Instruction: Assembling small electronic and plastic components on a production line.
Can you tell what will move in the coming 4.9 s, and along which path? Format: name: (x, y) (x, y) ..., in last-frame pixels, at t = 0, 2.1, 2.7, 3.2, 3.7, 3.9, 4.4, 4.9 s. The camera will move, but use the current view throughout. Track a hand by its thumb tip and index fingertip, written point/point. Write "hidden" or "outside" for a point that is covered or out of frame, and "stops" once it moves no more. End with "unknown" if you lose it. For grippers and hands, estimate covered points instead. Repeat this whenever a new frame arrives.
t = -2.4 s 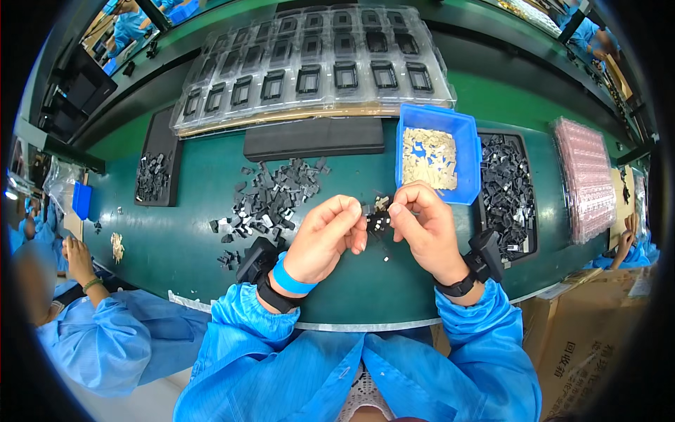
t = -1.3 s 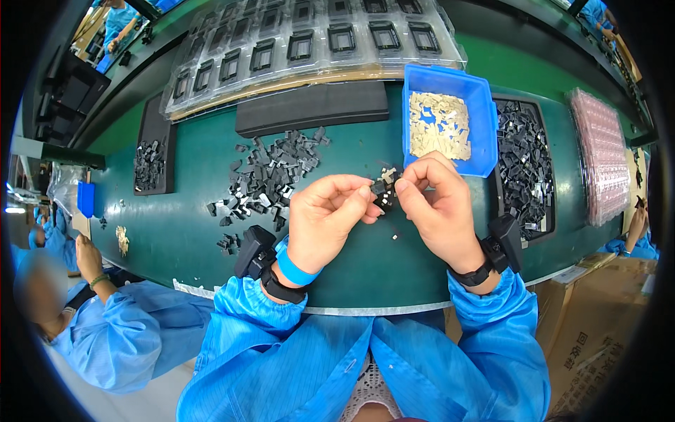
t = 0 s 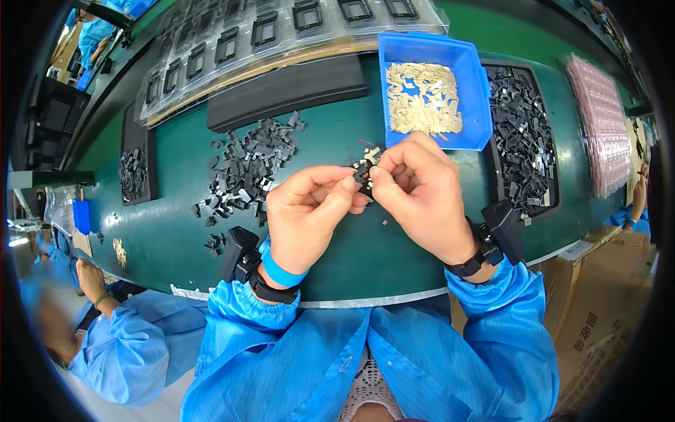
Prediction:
small black plastic piece: (363, 177) (370, 189) (366, 182) (365, 190) (363, 185) (363, 184) (362, 178) (362, 174)
right hand: (377, 175)/(386, 172) (375, 189)/(374, 179) (377, 181)/(371, 178) (373, 189)/(373, 195) (378, 183)/(367, 194) (378, 181)/(369, 194) (367, 185)/(375, 182) (375, 182)/(369, 184)

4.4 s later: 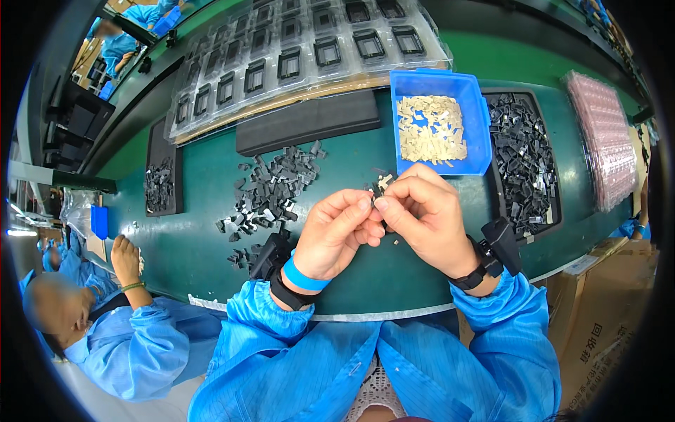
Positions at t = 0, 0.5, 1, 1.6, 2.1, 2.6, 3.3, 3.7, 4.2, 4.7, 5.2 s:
small black plastic piece: (374, 200) (374, 197) (376, 209) (378, 206) (486, 112) hidden hidden hidden hidden hidden hidden
small black plastic piece: hidden hidden hidden hidden hidden hidden hidden (384, 216) (385, 209) (390, 200) (388, 205)
left hand: (358, 200)/(371, 199) (355, 199)/(367, 198) (369, 221)/(346, 175) (368, 222)/(343, 198) (353, 200)/(337, 173) (366, 207)/(362, 191) (367, 203)/(366, 196) (380, 201)/(382, 217) (380, 201)/(389, 207) (385, 205)/(391, 203) (384, 207)/(387, 204)
right hand: (379, 206)/(386, 204) (386, 204)/(381, 206) (387, 201)/(382, 207) (399, 179)/(387, 188) (487, 130)/(490, 123) (487, 134)/(485, 129) (403, 245)/(402, 230) (391, 228)/(398, 218) (387, 213)/(392, 198) (393, 202)/(398, 201) (396, 202)/(397, 195)

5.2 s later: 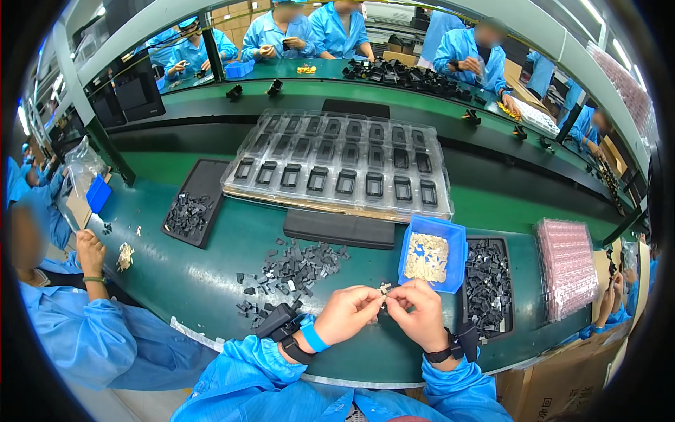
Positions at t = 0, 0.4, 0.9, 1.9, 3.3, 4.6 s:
small black plastic piece: (384, 302) hidden hidden (382, 296) (392, 310) (431, 268)
left hand: (381, 303)/(382, 301) (378, 305)/(380, 299) (378, 305)/(380, 300) (375, 301)/(379, 301) (383, 305)/(387, 310) (388, 285)/(381, 279)
right hand: (391, 300)/(393, 296) (387, 302)/(388, 298) (387, 303)/(388, 298) (441, 268)/(444, 263) (391, 308)/(396, 303) (427, 273)/(428, 277)

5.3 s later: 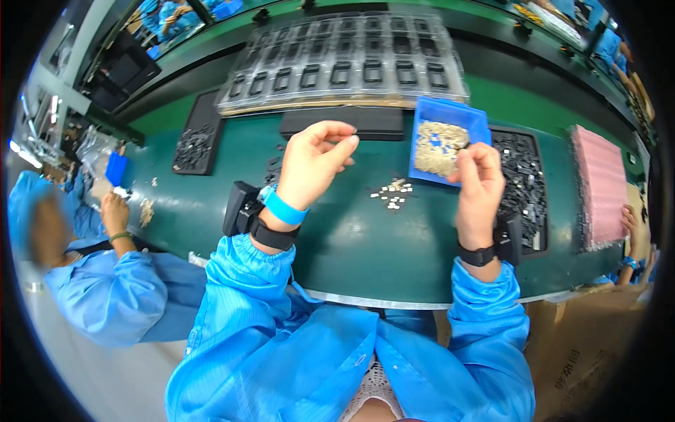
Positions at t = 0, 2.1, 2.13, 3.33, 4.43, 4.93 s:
small black plastic piece: (464, 149) (453, 155) (453, 152) (461, 152) (452, 148) (451, 155)
left hand: (355, 144)/(352, 136) (348, 181)/(332, 148) (349, 181)/(333, 149) (357, 176)/(340, 143) (348, 175)/(332, 143) (348, 179)/(333, 146)

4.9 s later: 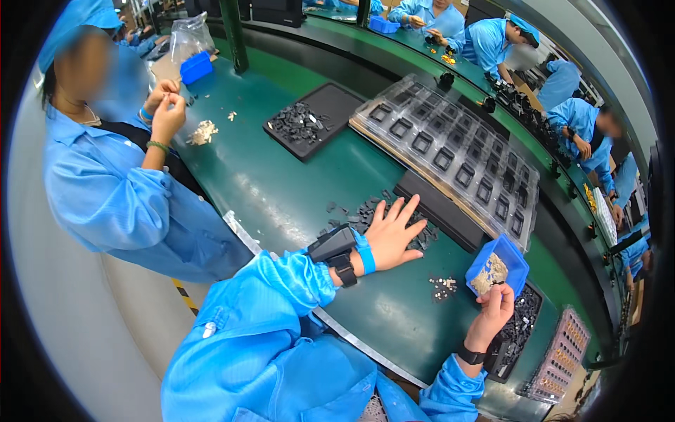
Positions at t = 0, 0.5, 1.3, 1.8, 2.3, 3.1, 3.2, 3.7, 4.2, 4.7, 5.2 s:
small black plastic piece: (498, 284) (499, 282) (496, 283) (495, 284) (456, 293) (379, 302) stops
right hand: (498, 285)/(495, 287) (496, 285)/(493, 289) (495, 286)/(493, 289) (492, 286)/(492, 288) (506, 255)/(500, 261) (380, 302)/(379, 302) stops

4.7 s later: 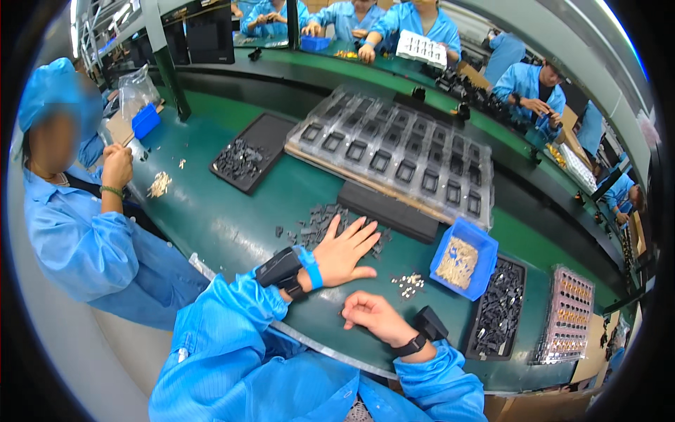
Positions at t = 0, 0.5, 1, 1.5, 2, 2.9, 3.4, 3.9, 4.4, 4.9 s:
left hand: (371, 275)/(375, 233) (327, 196)/(325, 170) (319, 281)/(300, 233) (353, 265)/(340, 221) (345, 247)/(335, 209) (338, 266)/(339, 227) (339, 242)/(328, 205) (334, 253)/(322, 211) (346, 263)/(339, 220) (384, 276)/(387, 238)

